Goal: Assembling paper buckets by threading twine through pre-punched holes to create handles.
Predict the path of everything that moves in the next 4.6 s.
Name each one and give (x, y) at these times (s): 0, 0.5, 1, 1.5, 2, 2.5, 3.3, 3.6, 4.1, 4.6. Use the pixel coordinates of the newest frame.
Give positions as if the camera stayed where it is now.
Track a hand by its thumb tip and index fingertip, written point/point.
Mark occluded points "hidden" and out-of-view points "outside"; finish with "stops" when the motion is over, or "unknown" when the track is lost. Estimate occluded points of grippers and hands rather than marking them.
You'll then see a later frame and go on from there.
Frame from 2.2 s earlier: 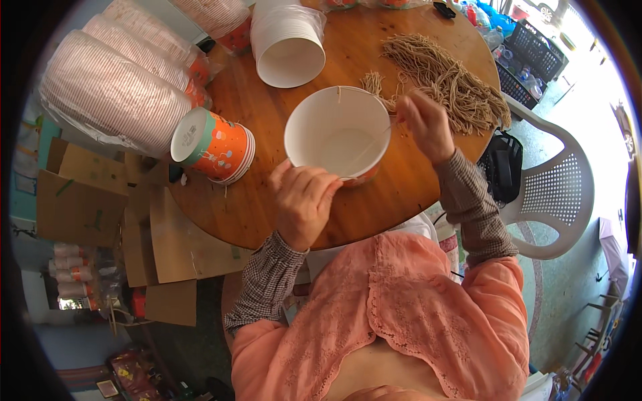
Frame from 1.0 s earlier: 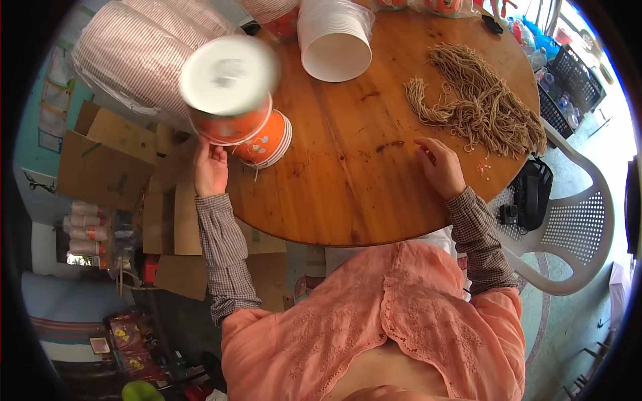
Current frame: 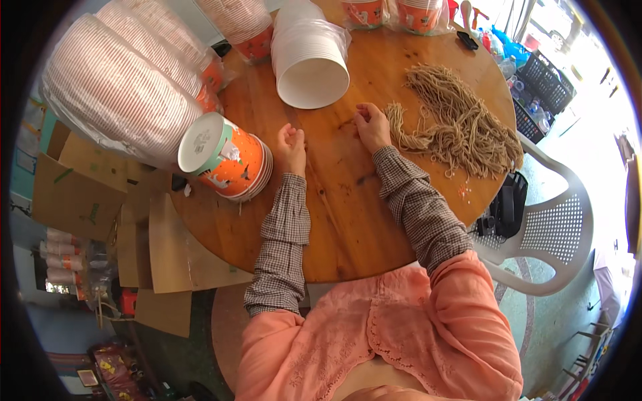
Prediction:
orange printed paper bucket: (313, 80) (314, 78) (316, 81) (322, 85) (326, 89) (325, 93) (321, 94) (321, 94) (321, 94) (312, 98)
strand of brown twine: hidden hidden hidden hidden hidden (400, 96) (340, 145) (344, 144) (340, 143) (359, 107)
left hand: (302, 129)/(290, 122) (292, 100)/(283, 99) (295, 105)/(289, 106) (303, 103)/(298, 98) (315, 116)/(313, 107) (314, 127)/(306, 112) (318, 141)/(336, 156) (333, 144)/(342, 159) (340, 145)/(336, 146) (351, 136)/(335, 114)
right hand: (356, 112)/(358, 104) (347, 83)/(357, 80) (350, 85)/(357, 84) (358, 89)/(360, 72) (396, 99)/(400, 96) (396, 100)/(400, 100) (353, 139)/(353, 138) (352, 145)/(353, 140) (351, 145)/(350, 139) (368, 109)/(365, 110)

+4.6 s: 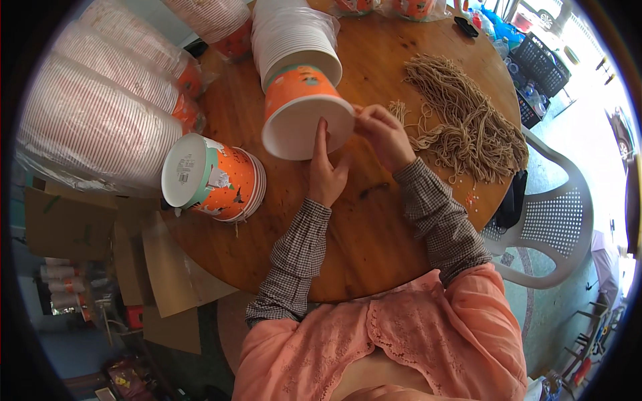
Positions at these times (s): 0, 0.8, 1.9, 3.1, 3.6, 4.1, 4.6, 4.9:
strand of brown twine: (357, 112) (365, 139) (378, 135) (369, 137) (372, 138) (369, 145) (383, 145) (382, 140)
left hand: (350, 146)/(330, 121) (338, 160)/(323, 140) (341, 160)/(330, 141) (320, 158)/(329, 164) (328, 159)/(328, 158) (336, 154)/(318, 136) (338, 154)/(326, 140) (335, 153)/(330, 147)
right hand: (367, 114)/(365, 116) (346, 143)/(345, 143) (343, 148)/(346, 144) (340, 163)/(339, 157) (339, 164)/(339, 156) (343, 143)/(344, 140) (341, 148)/(343, 145) (341, 150)/(341, 142)

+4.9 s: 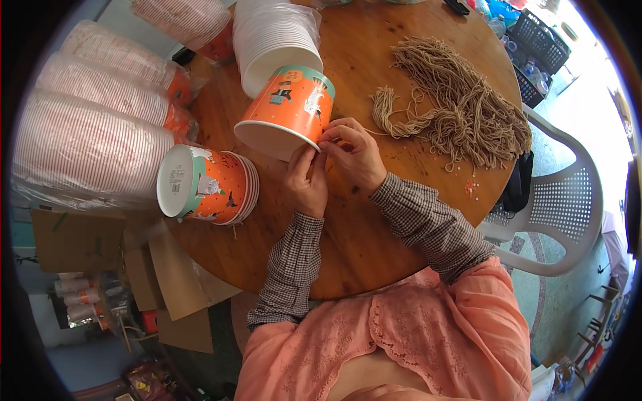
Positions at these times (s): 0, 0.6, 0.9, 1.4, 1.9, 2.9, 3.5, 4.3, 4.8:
orange printed paper bucket: (288, 112) (294, 112) (269, 162) (253, 149) (265, 162) (316, 184) (312, 182) (315, 179) (318, 181)
strand of brown twine: (369, 131) (340, 134) (362, 139) (327, 144) (352, 169) (387, 191) (378, 191) (390, 183) (399, 182)
left hand: (322, 150)/(316, 143) (301, 154)/(295, 153) (328, 162)/(324, 159) (296, 153)/(294, 150) (320, 176)/(314, 162) (358, 212)/(364, 209) (356, 206)/(361, 207) (368, 204)/(373, 196) (364, 203)/(368, 196)
right hand: (327, 146)/(326, 137) (331, 141)/(332, 128) (324, 156)/(321, 149) (348, 140)/(349, 135) (341, 201)/(341, 195) (376, 216)/(377, 208) (387, 216)/(398, 216) (383, 201)/(388, 200) (382, 207)/(382, 200)

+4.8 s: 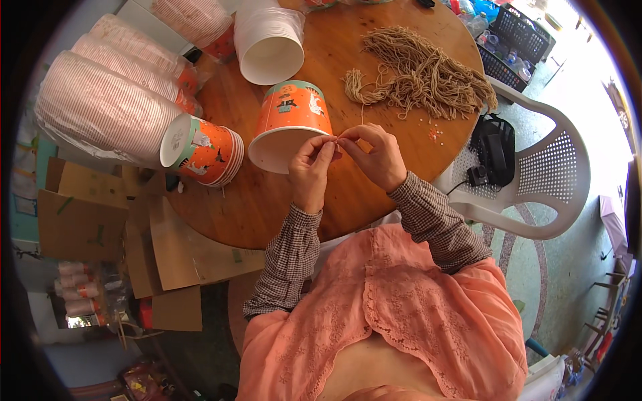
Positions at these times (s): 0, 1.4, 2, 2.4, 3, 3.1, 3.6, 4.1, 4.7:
strand of brown twine: (359, 122) (360, 125) (360, 123) (359, 125) (359, 130) (361, 133) (367, 139) (374, 152) (347, 174)
left hand: (331, 142)/(335, 137) (329, 149)/(334, 146) (326, 148)/(335, 145) (331, 147)/(336, 144) (327, 149)/(326, 145) (327, 155)/(328, 151) (339, 157)/(347, 151) (342, 153)/(346, 153) (340, 155)/(351, 157)
right hand: (346, 144)/(346, 138) (342, 149)/(344, 143) (343, 151)/(341, 142) (351, 141)/(353, 136) (358, 139)/(359, 139) (358, 145)/(358, 144) (356, 160)/(355, 149) (358, 188)/(350, 176) (357, 207)/(348, 198)

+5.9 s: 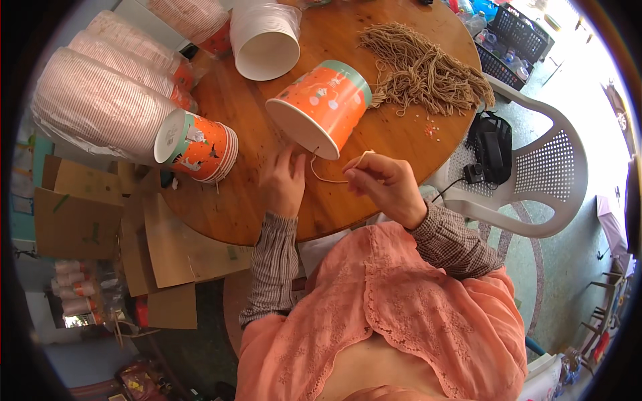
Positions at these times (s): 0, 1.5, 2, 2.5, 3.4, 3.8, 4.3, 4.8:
orange printed paper bucket: (321, 108) (321, 108) (321, 108) (321, 108) (352, 107) (351, 108) (352, 111) (360, 109)
strand of brown twine: (330, 179) (342, 182) (345, 179) (368, 184) (385, 141) (384, 143) (374, 146) (326, 143)
left hand: (305, 158)/(300, 151) (328, 180)/(336, 187) (345, 181)/(343, 184) (365, 178)/(362, 177) (386, 153)/(375, 131) (382, 155)/(374, 132) (368, 145)/(372, 140) (366, 158)/(367, 153)
right hand: (351, 176)/(348, 175) (352, 187)/(352, 185) (357, 188)/(356, 182) (374, 181)/(374, 182) (394, 145)/(394, 142) (389, 147)/(391, 142) (383, 150)/(384, 141) (371, 164)/(362, 146)

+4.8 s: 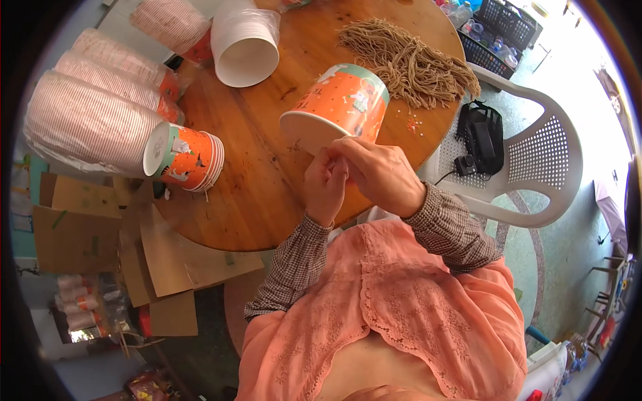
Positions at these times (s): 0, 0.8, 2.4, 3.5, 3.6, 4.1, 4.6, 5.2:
orange printed paper bucket: (338, 109) (291, 138) (307, 132) (316, 133) (316, 132) (326, 132) stops
strand of brown twine: (303, 147) (289, 136) (313, 134) (339, 143) (340, 143) (340, 144) (334, 141) (351, 144)
left hand: (345, 159)/(346, 154) (302, 152)/(302, 144) (335, 158)/(331, 153) (349, 167)/(345, 163) (352, 166)/(346, 161) (351, 164)/(348, 163) (355, 164)/(351, 162) (349, 166)/(346, 163)
right hand: (347, 165)/(337, 147) (316, 158)/(311, 160) (342, 135)/(342, 131) (351, 134)/(352, 122) (349, 134)/(349, 124) (358, 123)/(357, 120) (354, 155)/(358, 145) (362, 130)/(358, 120)

